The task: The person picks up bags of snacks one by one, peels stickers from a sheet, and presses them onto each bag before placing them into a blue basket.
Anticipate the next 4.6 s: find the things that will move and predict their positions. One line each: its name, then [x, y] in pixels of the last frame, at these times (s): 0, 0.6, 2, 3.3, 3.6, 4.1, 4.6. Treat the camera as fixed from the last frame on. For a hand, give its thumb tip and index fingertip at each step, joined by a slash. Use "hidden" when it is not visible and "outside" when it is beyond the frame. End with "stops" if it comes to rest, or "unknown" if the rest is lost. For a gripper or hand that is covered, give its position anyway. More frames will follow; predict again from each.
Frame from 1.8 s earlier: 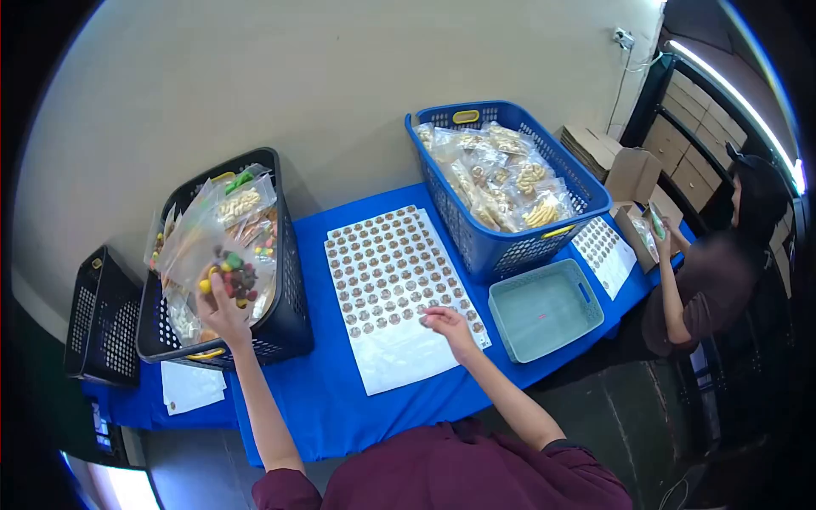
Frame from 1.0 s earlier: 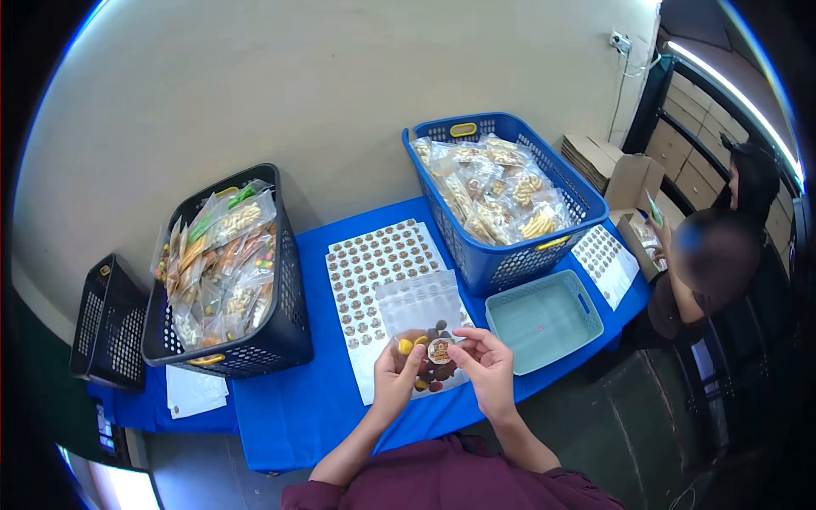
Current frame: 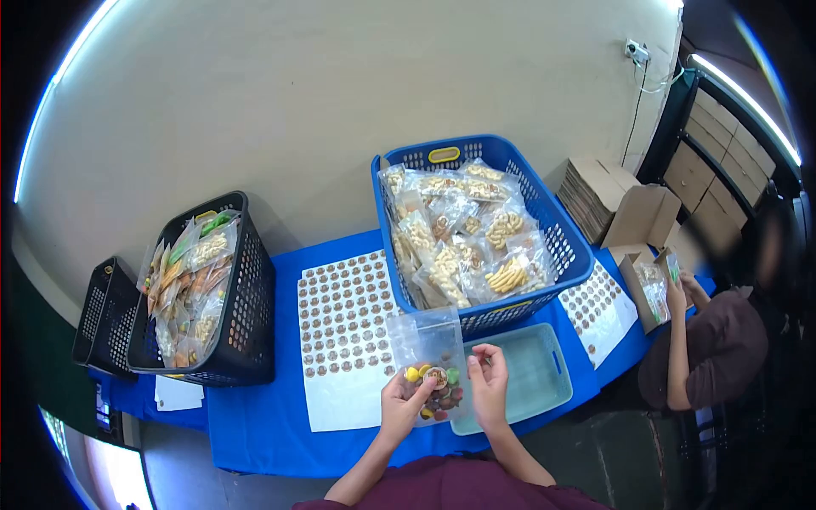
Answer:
clear zip bag of colorful candies: [427, 366] [505, 366] [447, 370] [405, 374] [473, 366] [503, 381] [506, 389]
round brown logo sticker: [435, 379] [507, 380] [448, 387] [411, 391] [475, 379] [505, 395] [508, 403]
left hand: [433, 380]/[432, 366] [504, 390]/[501, 369] [445, 384]/[445, 381] [402, 394]/[404, 384] [443, 400]/[445, 384] [498, 397]/[494, 391] [504, 398]/[503, 395]
right hand: [466, 360]/[476, 349] [516, 369]/[512, 370] [454, 397]/[457, 381] [419, 380]/[424, 374] [484, 369]/[489, 366] [511, 380]/[512, 378] [514, 394]/[517, 388]

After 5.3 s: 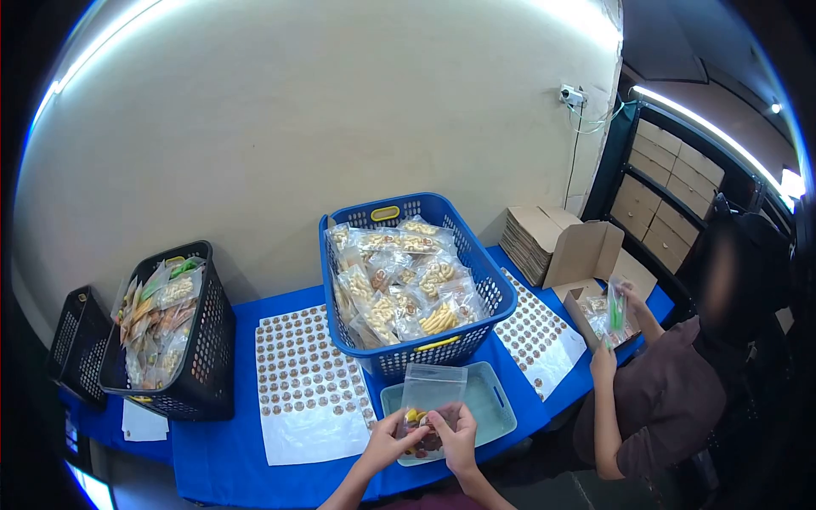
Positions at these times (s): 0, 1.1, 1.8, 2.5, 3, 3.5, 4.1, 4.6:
clear zip bag of colorful candies: [430, 408] [359, 417] [344, 442] [346, 450] [355, 436] [387, 427] [337, 398] [390, 429]
round brown logo sticker: [427, 421] [344, 425] [318, 452] [315, 459] [333, 445] hidden hidden hidden
left hand: [424, 428]/[422, 417] [333, 427]/[338, 422] [308, 448]/[316, 445] [307, 448]/[311, 442] [311, 404]/[322, 408] [381, 414]/[381, 413] [317, 378]/[323, 381] [411, 394]/[417, 393]
right hand: [433, 414]/[440, 412] [350, 430]/[353, 424] [320, 462]/[327, 454] [318, 454]/[326, 453] [336, 449]/[346, 439] [390, 422]/[399, 416] [374, 425]/[379, 425] [409, 428]/[406, 420]

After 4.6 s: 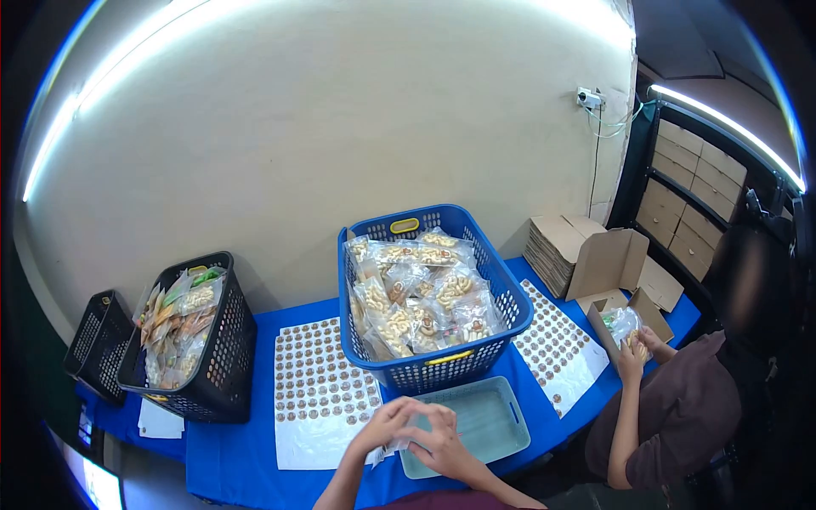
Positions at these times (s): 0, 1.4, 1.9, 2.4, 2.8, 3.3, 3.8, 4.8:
clear zip bag of colorful candies: [398, 441] [364, 433] [401, 416] [610, 340] [455, 319] stops
round brown logo sticker: hidden [372, 438] [401, 423] [583, 349] hidden hidden hidden hidden
left hand: [414, 409]/[421, 407] [353, 391]/[360, 389] [387, 425]/[393, 418] [334, 444]/[339, 437] [328, 444]/[335, 439] [298, 444]/[303, 439] [219, 435]/[223, 431] [191, 336]/[190, 323]
right hand: [407, 443]/[404, 435] [399, 457]/[394, 458] [412, 452]/[405, 447] [542, 349]/[547, 331] [467, 338]/[467, 337] [442, 383]/[458, 349] [361, 395]/[357, 393] outside

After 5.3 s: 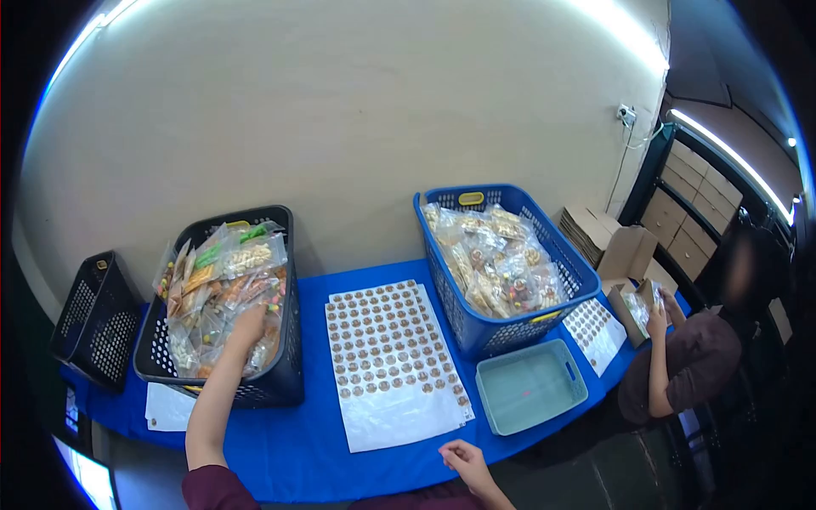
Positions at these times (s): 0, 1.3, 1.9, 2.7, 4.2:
clear zip bag of colorful candies: [261, 301] [376, 417] [325, 443] [331, 439] [382, 404]
round brown logo sticker: hidden hidden [427, 388] [428, 389] [384, 408]
left hand: [264, 321]/[264, 309] [393, 439]/[392, 424] [314, 446]/[325, 441] [319, 438]/[333, 436] [373, 409]/[384, 408]
right hand: [443, 453]/[440, 452] [405, 452]/[397, 440] [425, 397]/[431, 383] [423, 399]/[429, 387] [392, 404]/[396, 395]

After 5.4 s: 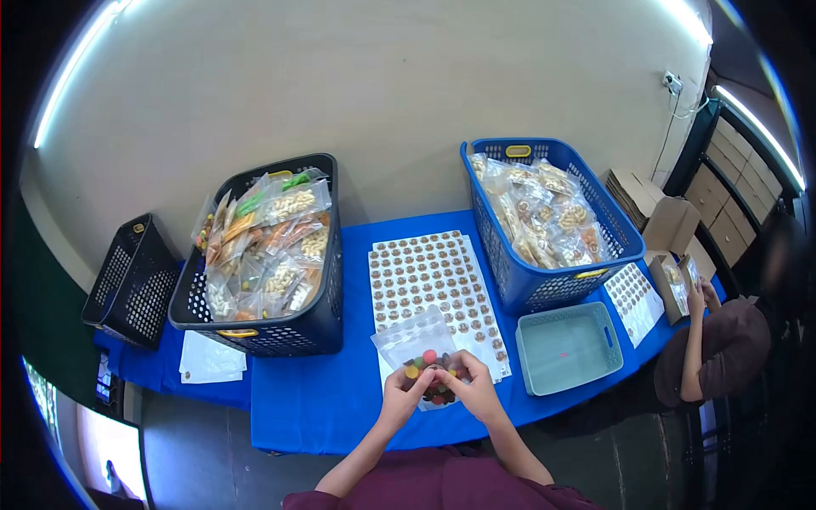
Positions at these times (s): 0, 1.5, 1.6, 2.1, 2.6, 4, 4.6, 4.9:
clear zip bag of colorful candies: [422, 358] [580, 325] [587, 328] [578, 328] [573, 338] [535, 347] [503, 344] [475, 352]
round brown logo sticker: [433, 375] [579, 338] [586, 341] [578, 340] [577, 347] [540, 353] [502, 359] [473, 365]
left hand: [430, 373]/[434, 365] [582, 345]/[573, 339] [588, 347]/[579, 344] [572, 336]/[570, 333] [573, 350]/[567, 346] [542, 361]/[533, 353] [495, 358]/[496, 355] [473, 365]/[467, 361]
right hand: [437, 376]/[442, 368] [585, 324]/[585, 323] [592, 324]/[591, 326] [587, 337]/[588, 333] [584, 342]/[580, 339] [545, 353]/[545, 348] [512, 357]/[508, 347] [480, 359]/[476, 356]

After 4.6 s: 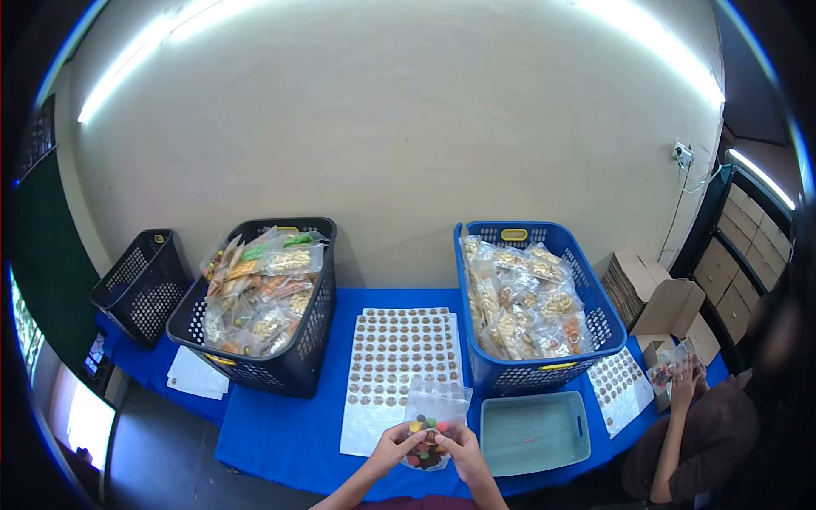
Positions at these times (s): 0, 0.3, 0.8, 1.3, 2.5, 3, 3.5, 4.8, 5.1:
clear zip bag of colorful candies: [433, 423] [405, 425] [433, 427] [507, 432] [484, 379] [534, 446] [533, 421] [530, 373] [521, 388]
round brown logo sticker: [430, 436] [400, 436] [431, 438] [504, 441] hidden hidden hidden [534, 381] [522, 398]
left hand: [422, 434]/[427, 432] [399, 436]/[399, 431] [428, 441]/[426, 434] [498, 419]/[501, 418] [472, 341]/[476, 352] [548, 407]/[549, 404] [528, 409]/[529, 407] [524, 403]/[518, 384] [512, 406]/[511, 397]
right hand: [438, 437]/[438, 427] [406, 432]/[405, 428] [438, 430]/[433, 429] [504, 445]/[506, 434] [527, 453]/[529, 448] [553, 435]/[558, 430] [544, 420]/[548, 418] [545, 404]/[546, 384] [556, 419]/[548, 401]

